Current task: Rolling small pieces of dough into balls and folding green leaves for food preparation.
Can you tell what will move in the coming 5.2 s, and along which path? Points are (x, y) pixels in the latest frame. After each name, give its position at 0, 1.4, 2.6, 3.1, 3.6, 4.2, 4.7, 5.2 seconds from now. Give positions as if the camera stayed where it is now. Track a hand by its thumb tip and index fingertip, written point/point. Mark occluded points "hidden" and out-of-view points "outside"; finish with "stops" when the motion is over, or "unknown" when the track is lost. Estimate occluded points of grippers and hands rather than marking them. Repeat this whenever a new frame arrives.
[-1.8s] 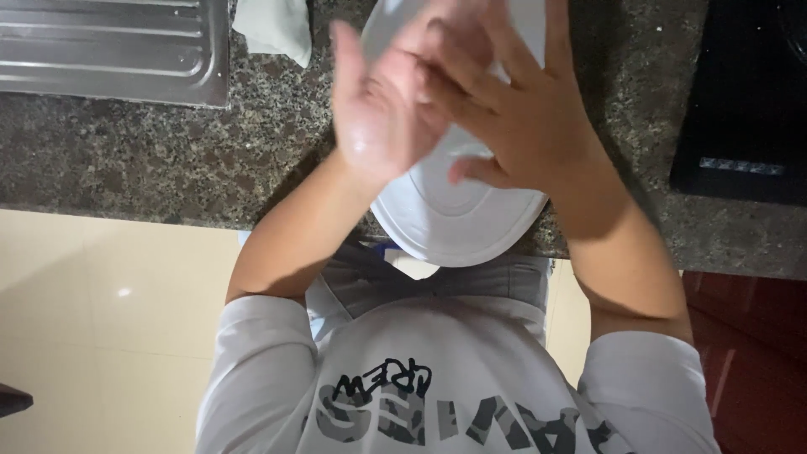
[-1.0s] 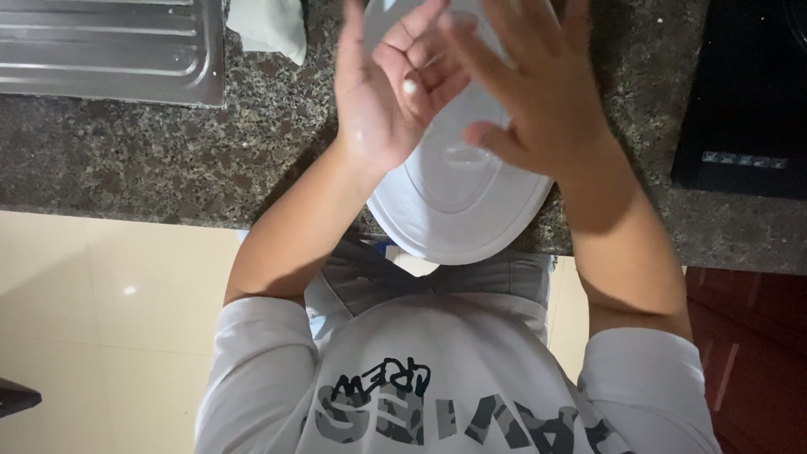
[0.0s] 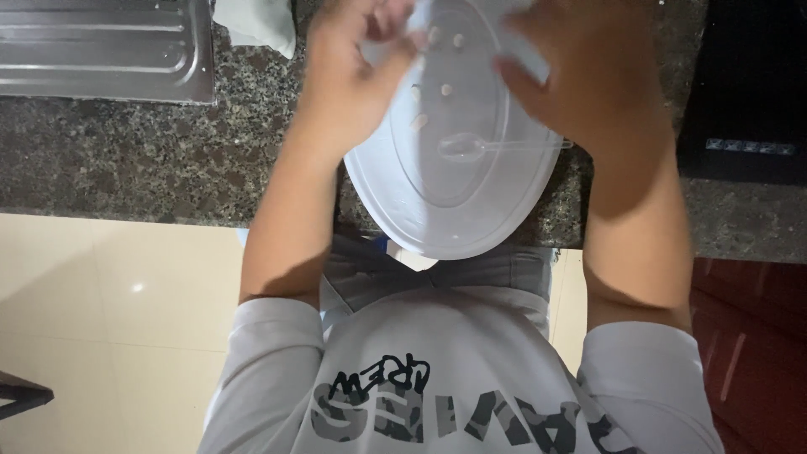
clear plastic spoon: (489, 146) (430, 121) (445, 108) (456, 94) (465, 93) (447, 120) (478, 94) (490, 94)
small white dough piece: (420, 122) (407, 130) (420, 118) (422, 103) (424, 64) (437, 87) (447, 107) (454, 94)
left hand: (411, 41)/(415, 19) (393, 135)/(389, 101) (381, 123)/(402, 106) (398, 105)/(426, 75) (419, 69)/(426, 57) (384, 131)/(397, 135) (442, 107)/(446, 99) (453, 88)/(450, 83)
right hand: (494, 84)/(501, 51) (453, 121)/(477, 137) (466, 107)/(489, 122) (476, 94)/(488, 103) (484, 95)/(493, 100) (471, 113)/(493, 130) (498, 96)/(507, 113) (512, 92)/(512, 122)

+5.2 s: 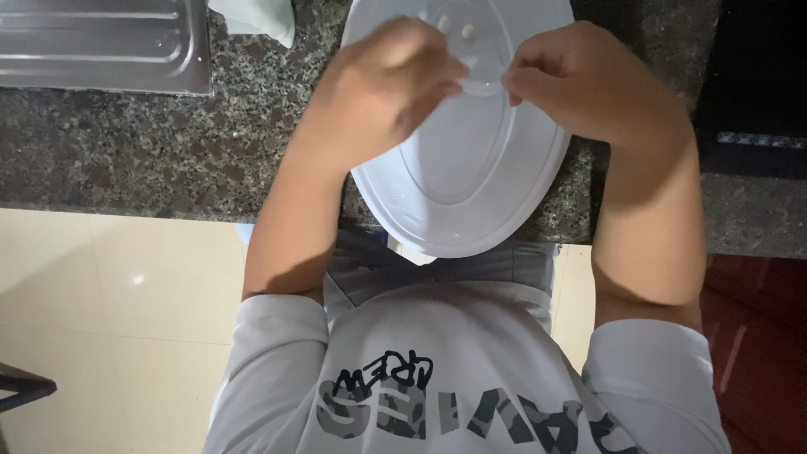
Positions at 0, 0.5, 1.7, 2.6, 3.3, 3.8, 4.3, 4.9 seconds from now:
clear plastic spoon: (494, 83) (489, 69) (466, 154) (483, 177) stops
small white dough piece: (458, 83) (459, 54) outside (417, 32) (442, 75) (459, 102) (451, 50) (456, 55)
left hand: (456, 77)/(454, 71) (458, 51)/(469, 26) outside (415, 30)/(432, 49) (432, 110)/(421, 125) (451, 103)/(463, 98) (449, 45)/(460, 32) (456, 127)/(452, 149)
right hand: (517, 82)/(517, 113) (504, 70)/(530, 102) (476, 149)/(496, 161) (520, 97)/(526, 116) (500, 104)/(512, 108) (499, 105)/(509, 108) (490, 73)/(503, 56) (493, 107)/(518, 78)

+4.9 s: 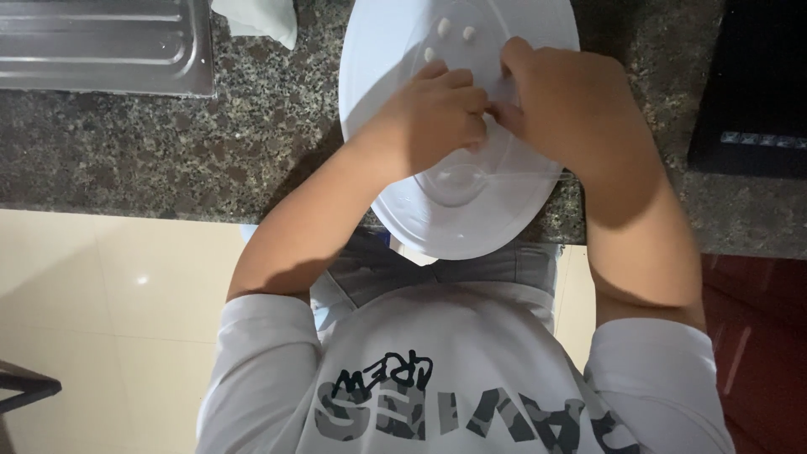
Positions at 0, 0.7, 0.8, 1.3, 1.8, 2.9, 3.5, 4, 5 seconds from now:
small white dough piece: (457, 55) (463, 61) (457, 60) (442, 56) (427, 16) (432, 37) (428, 29) (391, 55) (401, 17)
left hand: (457, 127)/(453, 149) (458, 62)/(466, 50) (456, 55)/(459, 54) (445, 55)/(455, 52) (409, 29)/(430, 21) (420, 42)/(437, 18) (420, 41)/(432, 12) (369, 45)/(403, 57) (396, 26)/(418, 17)

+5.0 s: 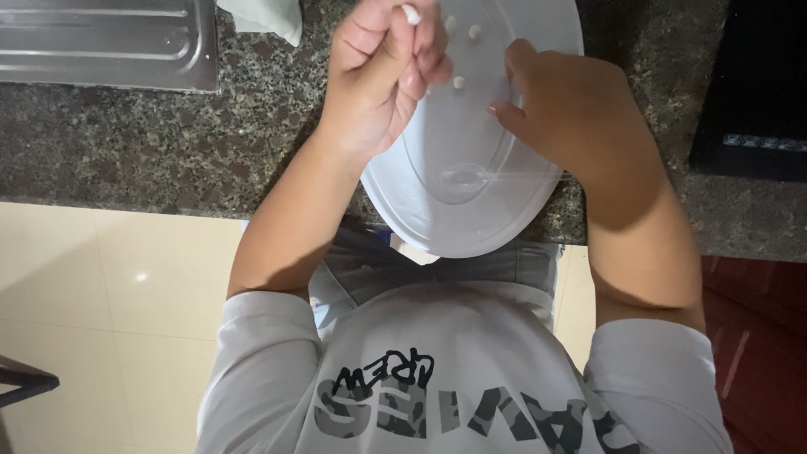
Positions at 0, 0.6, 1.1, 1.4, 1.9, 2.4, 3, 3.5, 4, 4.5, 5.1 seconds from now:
small white dough piece: (411, 14) (411, 2) (419, 47) (415, 45) (423, 10) (427, 13) (453, 23) hidden hidden hidden hidden
left hand: (406, 23)/(429, 15) (415, 26)/outside (427, 67)/(436, 34) (393, 26)/(437, 40) (410, 7)/(435, 8) (414, 10)/outside (453, 36)/(465, 16) (345, 0)/outside (360, 19)/(455, 8) (315, 8)/outside (288, 5)/outside
right hand: (497, 105)/(527, 82) (497, 107)/(525, 81) (499, 104)/(528, 82) (498, 105)/(528, 82) (496, 107)/(527, 84) (496, 107)/(529, 82) (496, 58)/(506, 18) (448, 97)/(441, 75) (434, 146)/(410, 53) (430, 176)/(385, 113) (429, 147)/(395, 80)

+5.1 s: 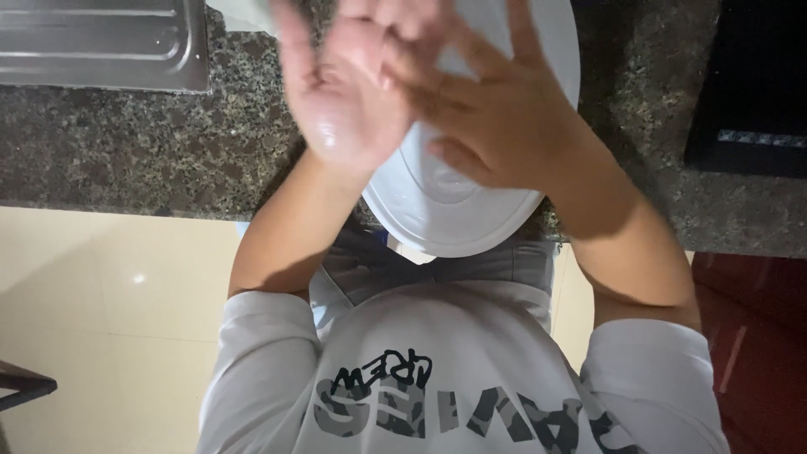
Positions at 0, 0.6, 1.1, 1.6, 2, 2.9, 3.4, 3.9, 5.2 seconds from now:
small white dough piece: hidden hidden hidden (376, 81) (375, 68) (389, 78) (398, 84) (404, 94) (378, 78)
left hand: (275, 2)/outside outside (305, 5)/outside (273, 3)/outside (293, 9)/outside (263, 15)/(392, 58) (282, 12)/outside (294, 17)/outside (262, 17)/outside
right hand: (420, 145)/(385, 78) (398, 184)/(366, 87) (401, 180)/(369, 84) (405, 174)/(390, 49) (406, 180)/(378, 68) (419, 199)/(372, 99) (434, 178)/(392, 66) (429, 183)/(388, 67) (432, 196)/(400, 54)

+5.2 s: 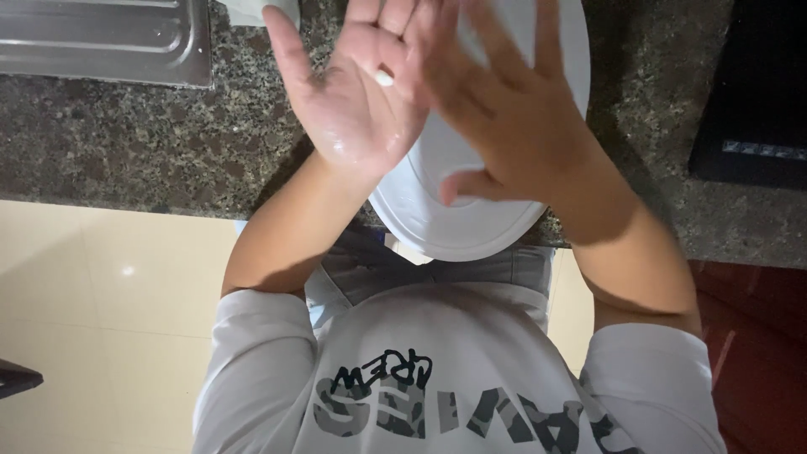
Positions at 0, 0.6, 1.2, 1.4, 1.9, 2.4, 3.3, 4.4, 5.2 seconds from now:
left hand: (266, 14)/outside (337, 27)/(424, 26) (303, 19)/outside (278, 25)/(411, 61) (299, 15)/(429, 33) (303, 20)/(419, 2) (268, 19)/outside (317, 34)/(449, 11) (260, 26)/outside
right hand: (442, 204)/(411, 57) (419, 218)/(389, 90) (450, 157)/(415, 62) (439, 197)/(388, 109) (427, 200)/(374, 117) (430, 215)/(385, 86) (440, 205)/(413, 62) (433, 202)/(401, 95) (444, 192)/(388, 108)

